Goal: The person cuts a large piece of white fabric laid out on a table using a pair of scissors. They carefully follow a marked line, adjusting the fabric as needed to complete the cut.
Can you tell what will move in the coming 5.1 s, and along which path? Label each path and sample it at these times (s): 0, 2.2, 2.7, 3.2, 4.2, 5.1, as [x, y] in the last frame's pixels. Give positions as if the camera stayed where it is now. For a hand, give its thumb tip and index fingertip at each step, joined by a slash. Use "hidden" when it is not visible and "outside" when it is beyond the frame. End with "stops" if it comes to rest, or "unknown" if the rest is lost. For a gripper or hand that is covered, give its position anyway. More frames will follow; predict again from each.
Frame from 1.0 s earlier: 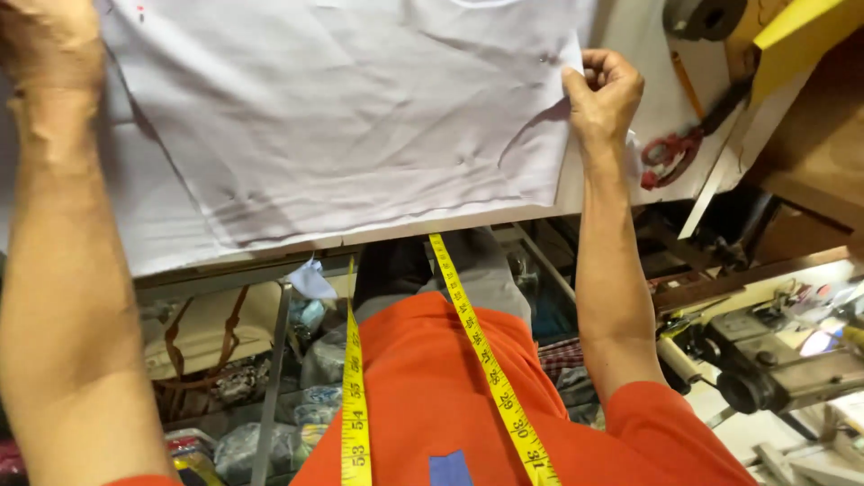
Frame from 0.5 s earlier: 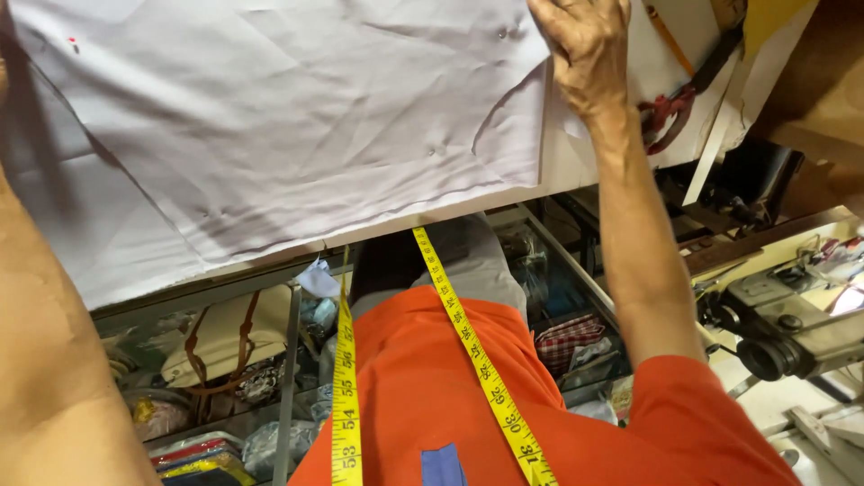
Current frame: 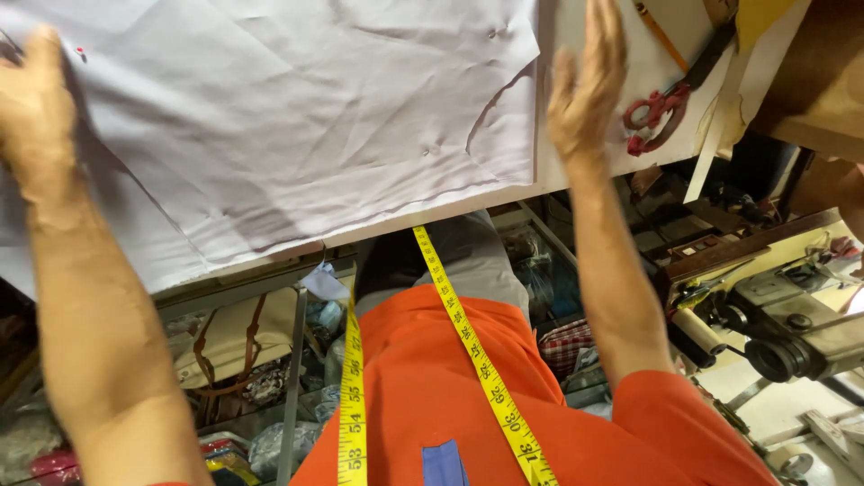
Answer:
large white fabric with pinned panel: [270, 121] [242, 107] [241, 107] [258, 93] [572, 323] [572, 323]
red-handled scissors: [683, 89] [683, 89] [683, 89] [683, 89] [683, 89] [707, 113]
right hand: [570, 48]/[597, 0] [475, 113]/[521, 54] [472, 111]/[521, 52] [481, 121]/[528, 61] [648, 67]/[672, 38] [677, 139]/[722, 103]

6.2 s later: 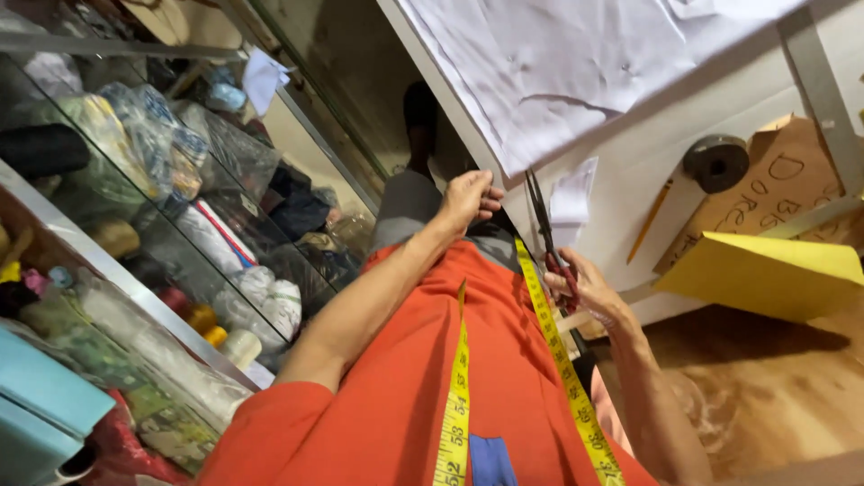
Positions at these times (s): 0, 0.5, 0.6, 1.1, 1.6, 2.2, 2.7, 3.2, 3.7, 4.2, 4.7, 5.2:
large white fabric with pinned panel: [574, 57] [564, 97] [569, 96] [569, 74] [548, 60] [525, 36] [525, 25] [527, 23] [518, 6] outside outside outside
red-handled scissors: [547, 239] [559, 240] [558, 240] [559, 231] [542, 217] [537, 208] [529, 195] [523, 182] [515, 166] [502, 146] [494, 133] [487, 120]
left hand: [487, 173]/[494, 178] [508, 166]/[508, 176] [512, 165]/[510, 179] [510, 163]/[509, 170] [513, 172]/[511, 178] [510, 171]/[508, 177] [512, 177]/[511, 178] [513, 179]/[510, 182] [514, 180]/[512, 179] [511, 181]/[509, 181] stops
right hand: [540, 276]/[544, 261] [553, 280]/[557, 265] [555, 278]/[558, 262] [559, 269]/[559, 255] [542, 254]/[545, 232] [534, 248]/[540, 232] [529, 236]/[534, 220] [523, 223]/[527, 208] [515, 209]/[520, 194] [499, 190]/[505, 178] [493, 177]/[500, 166] [485, 166]/[491, 152]

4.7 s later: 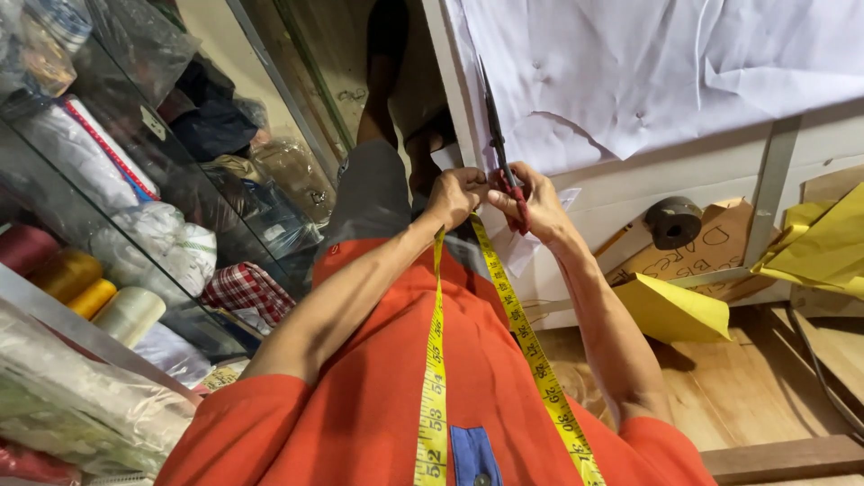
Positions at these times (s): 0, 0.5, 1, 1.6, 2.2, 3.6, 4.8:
large white fabric with pinned panel: [635, 70] [640, 63] [641, 57] [643, 44] [642, 42] [654, 15] outside
red-handled scissors: [497, 142] [495, 127] [492, 109] [486, 84] [480, 71] [476, 39] outside
right hand: [486, 195]/[494, 181] [483, 184]/[490, 165] [479, 170]/[489, 153] [476, 148]/[485, 133] [469, 134]/[479, 119] [465, 108]/[478, 91] [450, 70]/[464, 57]

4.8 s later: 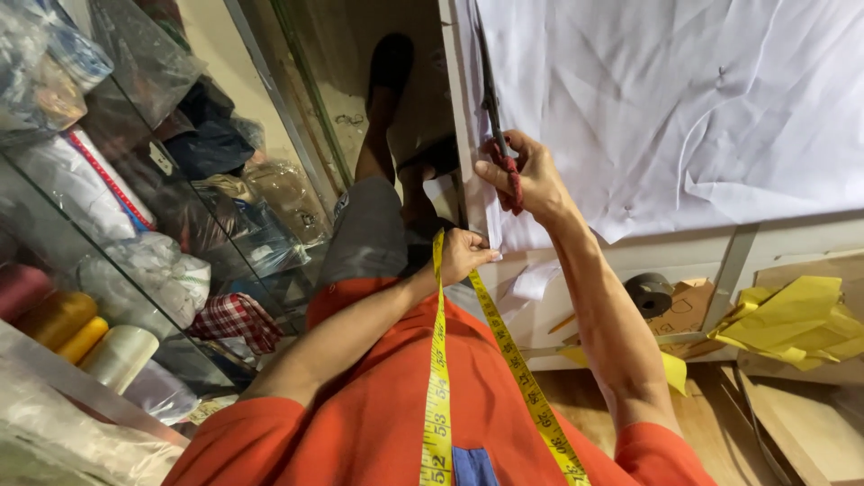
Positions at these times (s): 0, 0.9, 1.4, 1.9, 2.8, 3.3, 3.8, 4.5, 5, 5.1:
large white fabric with pinned panel: [661, 108] [665, 102] [666, 97] [664, 96] [672, 85] [668, 89] [668, 89] [672, 86] [676, 82] [677, 78]
red-handled scissors: [491, 104] [486, 74] [485, 50] [480, 35] [476, 15] outside outside outside stops
narrow white fabric strip: [489, 189] [490, 188] [491, 177] [489, 170] [487, 154] [485, 147] [483, 140] [485, 131] stops
left hand: [496, 255]/[491, 253] [498, 256]/[494, 256] [497, 255]/[493, 255] [501, 255]/[487, 262] [503, 255]/[474, 262] [502, 255]/[480, 265] [503, 257]/[468, 260] stops
right hand: [472, 165]/[485, 151] [464, 136]/[479, 122] [463, 115]/[476, 105] [458, 97]/[477, 96] [453, 78]/[472, 77] [446, 61]/[468, 60] [446, 41]/[475, 44] [440, 28]/[474, 33] stops

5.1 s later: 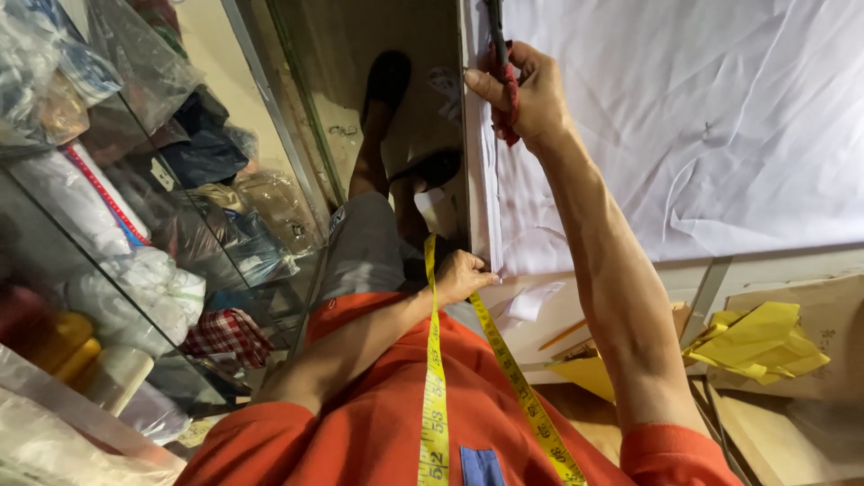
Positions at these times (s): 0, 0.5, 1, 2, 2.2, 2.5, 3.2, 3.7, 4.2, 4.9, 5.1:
large white fabric with pinned panel: [664, 124] [674, 122] [671, 121] [673, 116] [673, 116] [673, 116] [673, 116] [673, 116] [577, 78] [523, 32] [520, 26]
red-handled scissors: [497, 34] [503, 27] [502, 17] [511, 2] outside outside [505, 200] [504, 260] [414, 101] outside outside
narrow white fabric strip: [487, 155] [489, 147] [491, 146] [492, 137] [493, 134] [493, 134] [434, 177] hidden hidden hidden hidden
left hand: [501, 282]/[466, 280] [501, 284]/[469, 285] [500, 284]/[472, 288] [501, 285]/[469, 285] [502, 284]/[469, 283] [501, 284]/[470, 284] [456, 273]/[454, 267] [417, 104]/[415, 100] outside outside outside
right hand: [464, 76]/[493, 80] [480, 62]/[504, 78] [490, 40]/[483, 61] [504, 50]/[515, 59] [522, 11]/[537, 24] outside/[580, 2] [491, 262]/[504, 232] [471, 302]/[487, 287] [356, 131]/[379, 144] outside outside

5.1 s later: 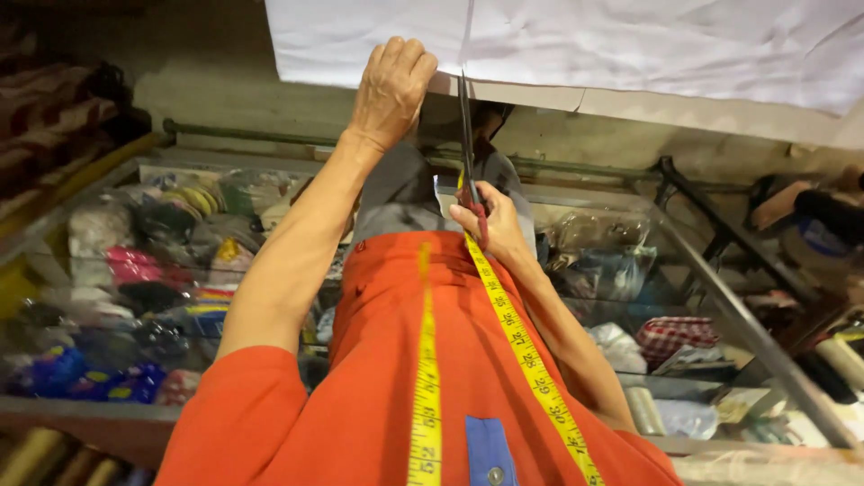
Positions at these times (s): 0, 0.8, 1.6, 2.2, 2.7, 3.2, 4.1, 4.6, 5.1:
large white fabric with pinned panel: [567, 43] [532, 42] [521, 42] [524, 36] [525, 23] [525, 7] outside outside outside
red-handled scissors: [468, 159] [457, 135] [457, 127] [458, 109] [459, 93] [462, 66] [470, 9] outside outside
right hand: [451, 210]/[459, 201] [429, 183]/[442, 179] [425, 171]/[438, 166] [424, 157]/[439, 152] [428, 146]/[440, 132] [427, 124]/[440, 111] [433, 68]/[445, 66] [434, 31]/[447, 30] outside

